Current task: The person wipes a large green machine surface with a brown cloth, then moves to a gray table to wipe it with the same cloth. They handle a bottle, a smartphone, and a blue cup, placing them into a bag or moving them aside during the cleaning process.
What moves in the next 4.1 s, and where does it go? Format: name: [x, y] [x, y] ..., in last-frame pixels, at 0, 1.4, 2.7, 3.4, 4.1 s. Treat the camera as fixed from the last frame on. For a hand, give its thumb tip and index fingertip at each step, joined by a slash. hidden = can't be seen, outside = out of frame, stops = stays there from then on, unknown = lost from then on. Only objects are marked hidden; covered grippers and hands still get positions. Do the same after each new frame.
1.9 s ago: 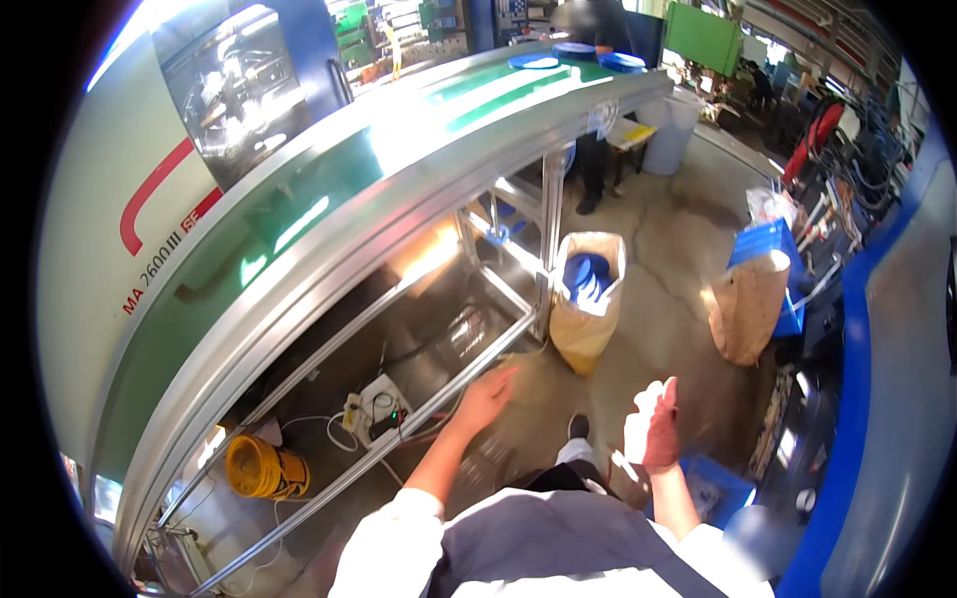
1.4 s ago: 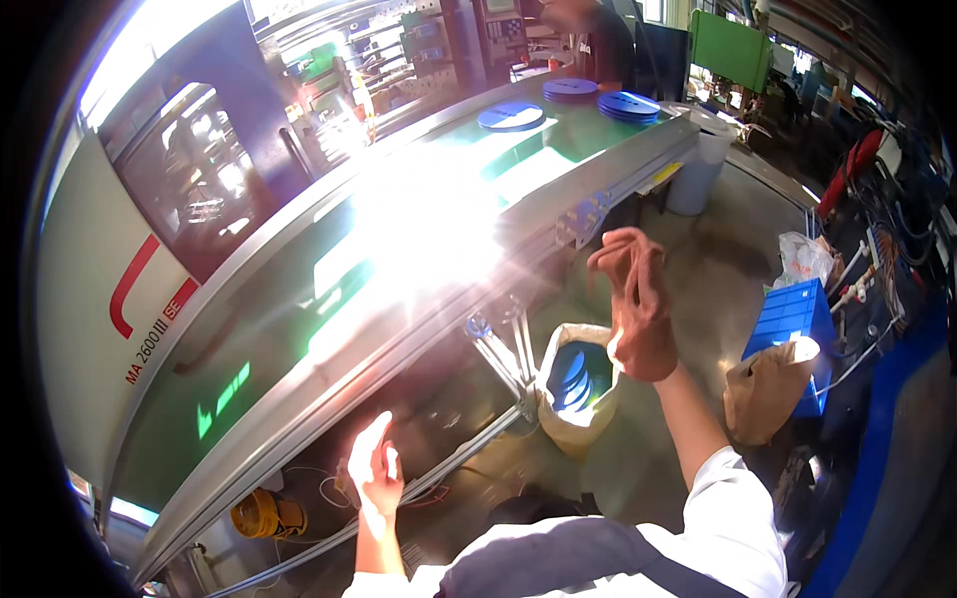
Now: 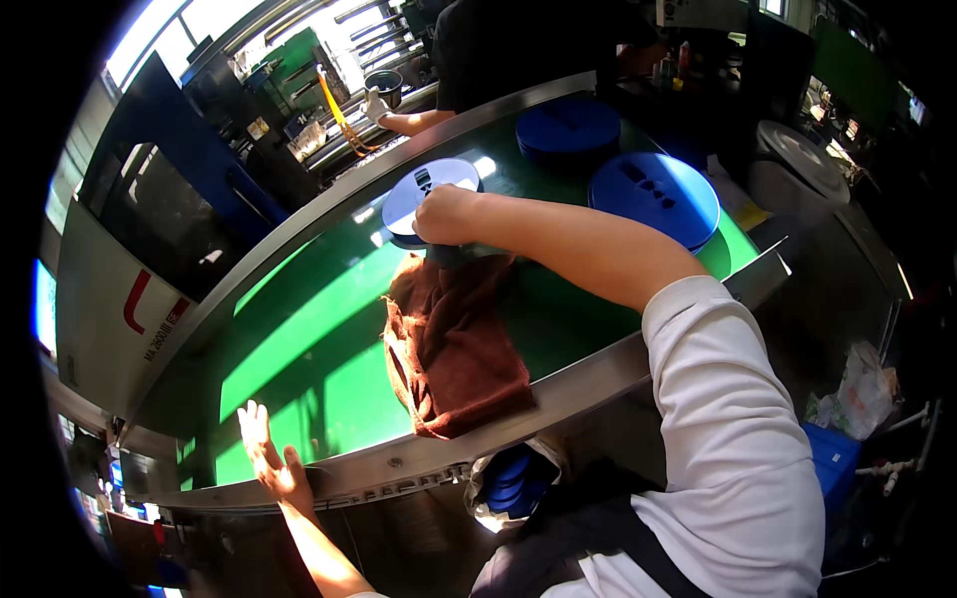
blue plastic disc: [429, 199] [637, 203] hidden [503, 511] [503, 511]
left hand: [291, 443]/[259, 409] [605, 210]/[562, 216] unknown
right hand: [436, 231]/[435, 226] [681, 176]/[666, 189] [595, 569]/[407, 436] [551, 472]/[537, 458] [593, 455]/[534, 442]

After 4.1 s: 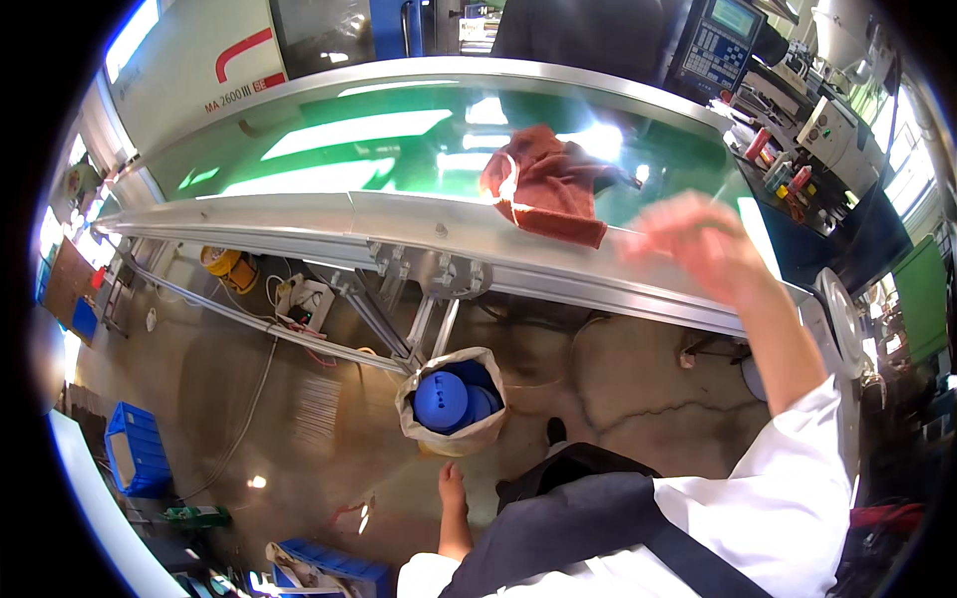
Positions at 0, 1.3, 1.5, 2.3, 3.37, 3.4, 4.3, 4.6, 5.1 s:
brown cloth: [547, 184] [556, 118] [571, 131] [756, 289] [701, 236] [728, 240] [511, 173] [739, 196] [470, 94]
left hand: [459, 466]/[458, 461] [473, 403]/[448, 390] [535, 290]/[507, 254] [573, 232]/[567, 213] [574, 240]/[579, 215] [583, 236]/[587, 212] [479, 425]/[470, 399] [487, 565]/[473, 559] [471, 537]/[463, 535]
right hand: [667, 261]/[615, 240] [548, 104]/[552, 94] [566, 109]/[554, 97] [767, 277]/[765, 234] [716, 271]/[678, 241] [740, 275]/[704, 247] [547, 223]/[503, 205] [738, 193]/[729, 174] [436, 108]/[426, 110]

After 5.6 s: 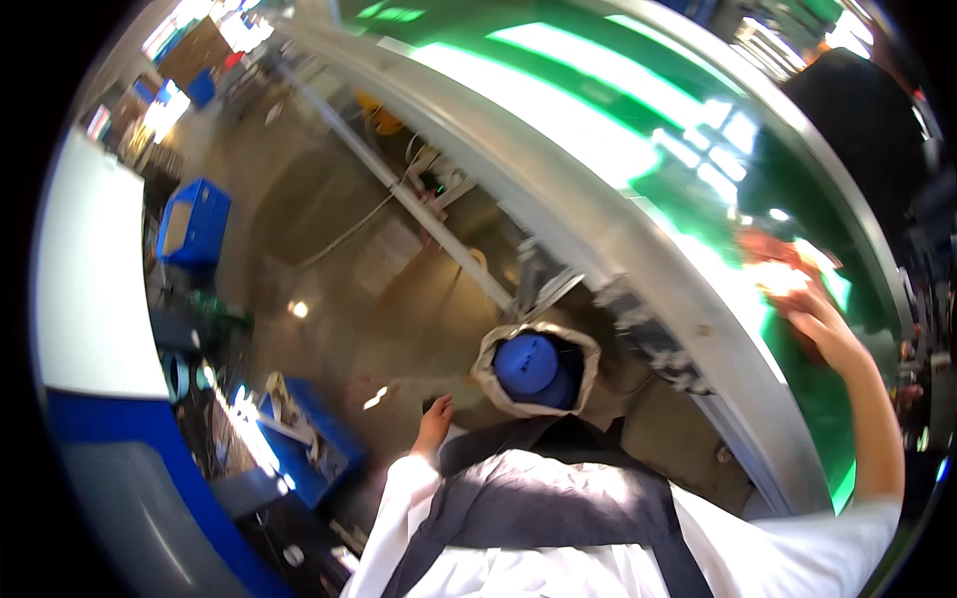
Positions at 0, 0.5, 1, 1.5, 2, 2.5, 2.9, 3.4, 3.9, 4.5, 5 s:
brown cloth: [781, 272] [760, 240] [739, 211] [718, 185] [667, 71] [513, 55] [735, 257] [374, 25] [757, 314] [690, 64] [390, 16]
left hand: [449, 408]/[448, 399] [349, 457]/[351, 456] [344, 315]/[345, 303] [372, 46]/[384, 18] [393, 51]/[402, 53] [392, 49]/[408, 40] [398, 56]/[412, 37] [343, 46]/[346, 19] [330, 45]/[337, 27] [345, 40]/[361, 30] [351, 42]/[364, 29]
right hand: [789, 310]/[778, 287] [675, 136]/[659, 147] [667, 164]/[673, 173] [711, 166]/[719, 151] [640, 46]/[667, 57] [505, 45]/[510, 34] [713, 212]/[745, 234] [357, 32]/[370, 52] [766, 326]/[759, 347] [668, 58]/[690, 72] [386, 25]/[386, 22]

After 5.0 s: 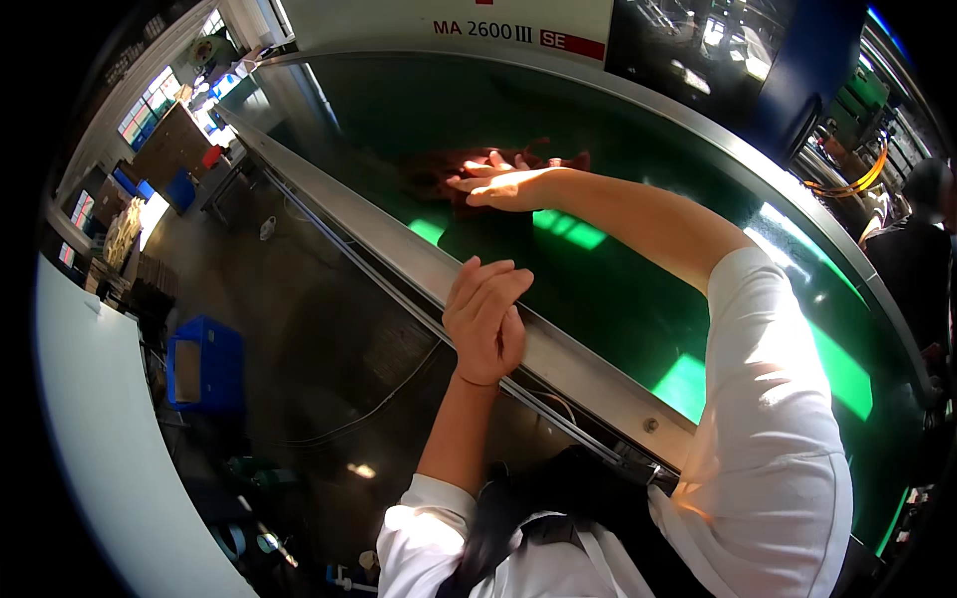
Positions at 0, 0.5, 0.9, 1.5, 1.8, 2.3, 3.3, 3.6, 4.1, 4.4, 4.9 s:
brown cloth: [486, 176] [860, 331] [653, 294] [444, 154] [433, 169] [677, 179] [357, 102] [456, 129] [525, 220] [361, 146] [451, 181]
left hand: [513, 302]/[531, 275] [520, 291]/[539, 274] [528, 301]/[522, 257] [394, 354]/[370, 326] [353, 261]/[329, 226] [306, 138]/[319, 126] [310, 141]/[319, 143] [308, 142]/[314, 142] [282, 131]/[292, 122] [279, 134]/[290, 132] [277, 133]/[288, 132]
right hand: [490, 199]/[474, 182] [841, 342]/[846, 318] [644, 343]/[607, 318] [438, 195]/[430, 165] [420, 213]/[411, 188] [698, 163]/[697, 149] [342, 120]/[351, 110] [445, 133]/[458, 116] [511, 253]/[508, 230] [375, 145]/[360, 150] [439, 224]/[450, 191]

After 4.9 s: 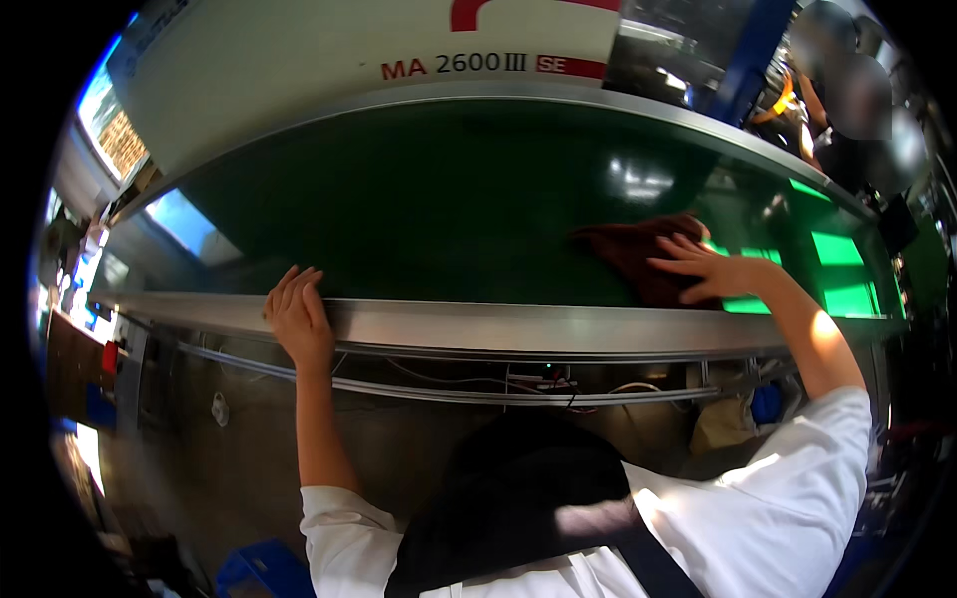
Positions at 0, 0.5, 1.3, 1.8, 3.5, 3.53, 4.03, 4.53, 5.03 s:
brown cloth: [655, 257] [653, 213] [370, 207] [373, 111] [667, 216] [676, 232] [393, 254] [184, 257] [174, 264]
left hand: [308, 283]/[318, 273] [346, 272]/[345, 263] [180, 275]/[185, 257] [176, 285]/[181, 302] [180, 284]/[185, 298] [179, 283]/[186, 295] [178, 288]/[184, 290] [172, 380]/[169, 373] [137, 299]/[136, 290]
right hand: [682, 304]/[654, 267] [646, 250]/[631, 201] [399, 225]/[388, 205] [339, 143]/[349, 128] [636, 252]/[628, 231] [669, 271]/[658, 251] [398, 316]/[385, 272] [179, 287]/[179, 276] [181, 281]/[177, 275]

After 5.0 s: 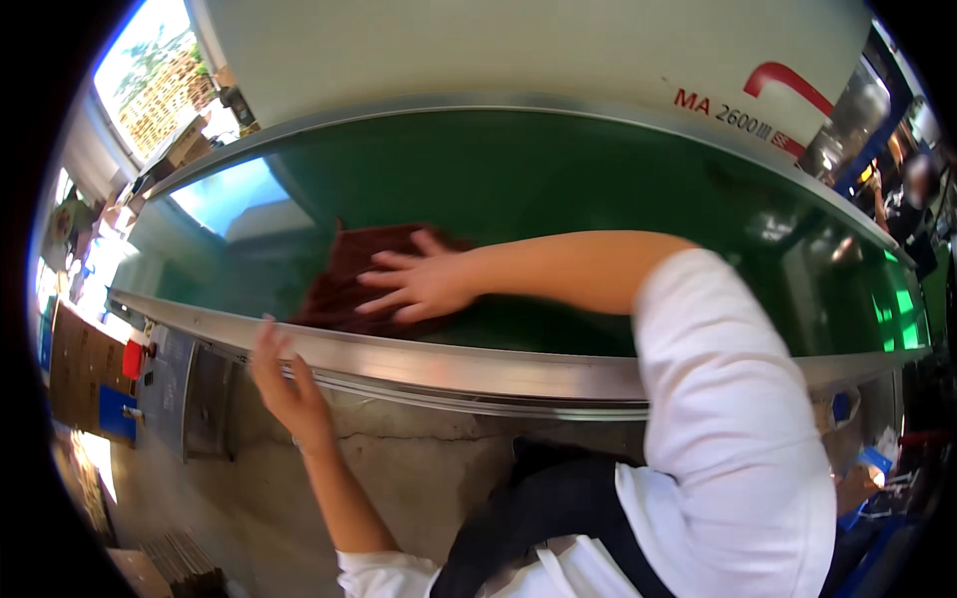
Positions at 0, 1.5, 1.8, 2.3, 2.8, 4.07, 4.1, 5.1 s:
brown cloth: [374, 280] [682, 201] [383, 193] [300, 287] [682, 190] [518, 145] [534, 159] [293, 258]
left hand: [294, 355]/[292, 336] [275, 307]/[285, 314] [285, 308]/[281, 290] [268, 382]/[234, 362] [225, 416]/[202, 400] [162, 290]/[167, 280] stops
right hand: [408, 314]/[376, 300] [659, 213]/[675, 194] [364, 228]/[376, 208] [344, 324]/[320, 314] [662, 194]/[677, 183] [502, 168]/[521, 149] [521, 178]/[546, 161] [306, 305]/[309, 292]

